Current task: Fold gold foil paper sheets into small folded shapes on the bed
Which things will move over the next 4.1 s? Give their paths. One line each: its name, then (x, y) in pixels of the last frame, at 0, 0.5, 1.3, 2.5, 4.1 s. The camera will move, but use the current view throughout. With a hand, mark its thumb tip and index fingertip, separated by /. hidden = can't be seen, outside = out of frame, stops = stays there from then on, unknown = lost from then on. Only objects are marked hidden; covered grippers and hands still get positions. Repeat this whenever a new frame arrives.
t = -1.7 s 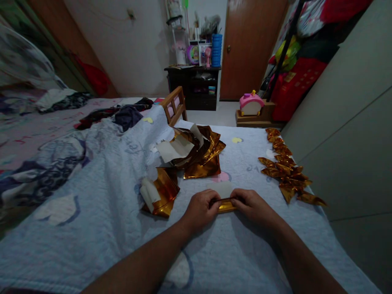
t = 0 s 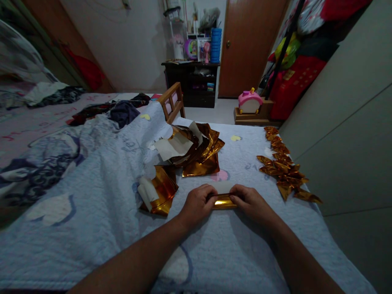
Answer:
left hand: (216, 198)/(217, 201) (215, 195)/(217, 196) (214, 198)/(217, 199) (213, 196)/(214, 198) (135, 183)/(130, 174)

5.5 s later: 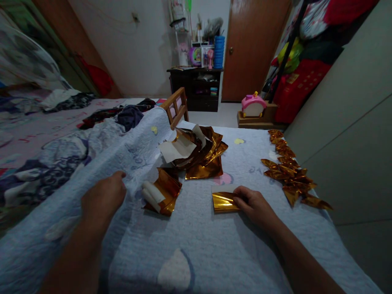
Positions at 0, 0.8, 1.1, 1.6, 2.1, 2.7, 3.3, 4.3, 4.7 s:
left hand: (123, 180)/(125, 176) (223, 200)/(223, 197) (228, 204)/(228, 206) (229, 207)/(233, 202) (225, 207)/(229, 199) (223, 205)/(228, 197) (222, 205)/(228, 196) (225, 215)/(227, 197) (230, 227)/(230, 199)
right hand: (235, 199)/(233, 201) (236, 195)/(235, 187) (236, 193)/(237, 191) (235, 191)/(237, 192) (235, 191)/(235, 192) (235, 192)/(235, 193) (235, 191)/(236, 192) (234, 193)/(231, 194) (225, 197)/(222, 193)

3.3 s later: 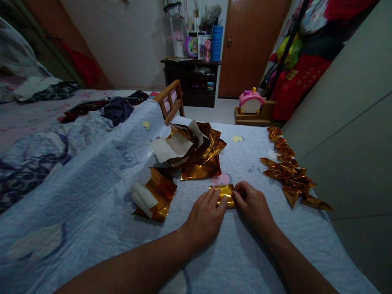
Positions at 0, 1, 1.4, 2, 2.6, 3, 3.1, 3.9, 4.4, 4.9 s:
left hand: (220, 207)/(226, 198) (223, 218)/(226, 198) (229, 230)/(228, 201) (221, 208)/(221, 211) (216, 205)/(223, 201) (217, 206)/(224, 198) (217, 206)/(224, 199) (214, 207)/(223, 202) (217, 203)/(226, 190) (218, 199)/(221, 187)
right hand: (234, 192)/(235, 194) (233, 195)/(230, 195) (224, 199)/(220, 195) (224, 198)/(222, 196) (220, 202)/(222, 196) (221, 203)/(221, 193) (223, 203)/(222, 191) (237, 194)/(236, 181) (232, 193)/(230, 182) (231, 194)/(230, 187)

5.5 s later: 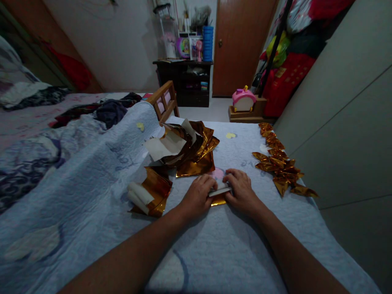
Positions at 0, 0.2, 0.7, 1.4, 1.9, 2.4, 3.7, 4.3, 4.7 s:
gold foil paper sheet: (219, 194) (219, 193) (218, 195) (218, 195) (217, 188) (221, 182) (221, 185) stops
left hand: (211, 196)/(216, 193) (210, 196)/(217, 188) (218, 188)/(218, 188) (216, 181)/(216, 187) (211, 176)/(208, 173) (216, 186)/(212, 177) (215, 195)/(219, 194) (216, 195)/(215, 197) (214, 191)/(212, 194)
right hand: (228, 192)/(223, 184) (228, 194)/(224, 188) (222, 187)/(223, 189) (223, 186)/(222, 185) (222, 187)/(222, 170) (225, 181)/(228, 171) (226, 192)/(224, 196) (229, 192)/(227, 197) (230, 191)/(230, 195)

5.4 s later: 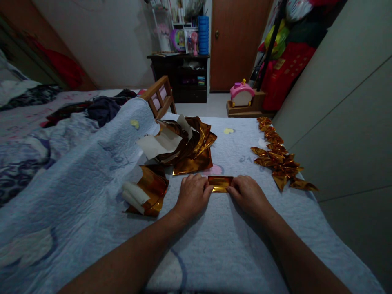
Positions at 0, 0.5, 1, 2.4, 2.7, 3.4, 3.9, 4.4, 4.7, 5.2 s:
left hand: (211, 186)/(207, 191) (211, 186)/(208, 190) (210, 185)/(208, 189) (210, 184)/(207, 186) (210, 185)/(208, 186) (213, 194)/(216, 192) (208, 198)/(210, 198) (206, 199)/(210, 197) (206, 198)/(211, 197) (211, 193)/(211, 195)
right hand: (229, 186)/(231, 192) (229, 186)/(231, 191) (229, 186)/(231, 191) (229, 185)/(231, 188) (229, 185)/(231, 188) (223, 191)/(218, 190) (220, 203)/(211, 189) (230, 206)/(223, 195) (238, 200)/(232, 197) (228, 189)/(225, 190)

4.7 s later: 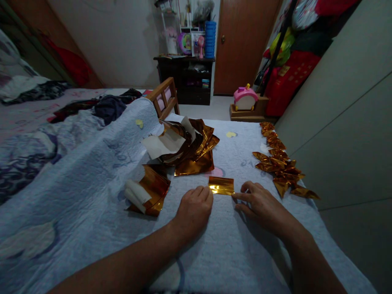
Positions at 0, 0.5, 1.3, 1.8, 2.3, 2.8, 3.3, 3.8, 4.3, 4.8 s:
gold foil paper sheet: (221, 186) (221, 185) (221, 191) (224, 193) (220, 180) (220, 179) (224, 184) (220, 183) (220, 176) (232, 183)
left hand: (207, 201)/(211, 200) (211, 196)/(212, 198) (220, 195)/(219, 196) (214, 191)/(214, 196) (209, 184)/(215, 184) (211, 185)/(215, 184) (212, 186)/(212, 179) (212, 181)/(210, 183) (220, 186)/(216, 192) (228, 198)/(227, 193)
right hand: (238, 204)/(232, 201) (228, 192)/(226, 193) (220, 195)/(216, 194) (235, 187)/(233, 193) (238, 179)/(233, 176) (230, 189)/(231, 185) (232, 189)/(234, 191) (231, 190)/(232, 179) (228, 197)/(220, 186) (227, 187)/(227, 181)

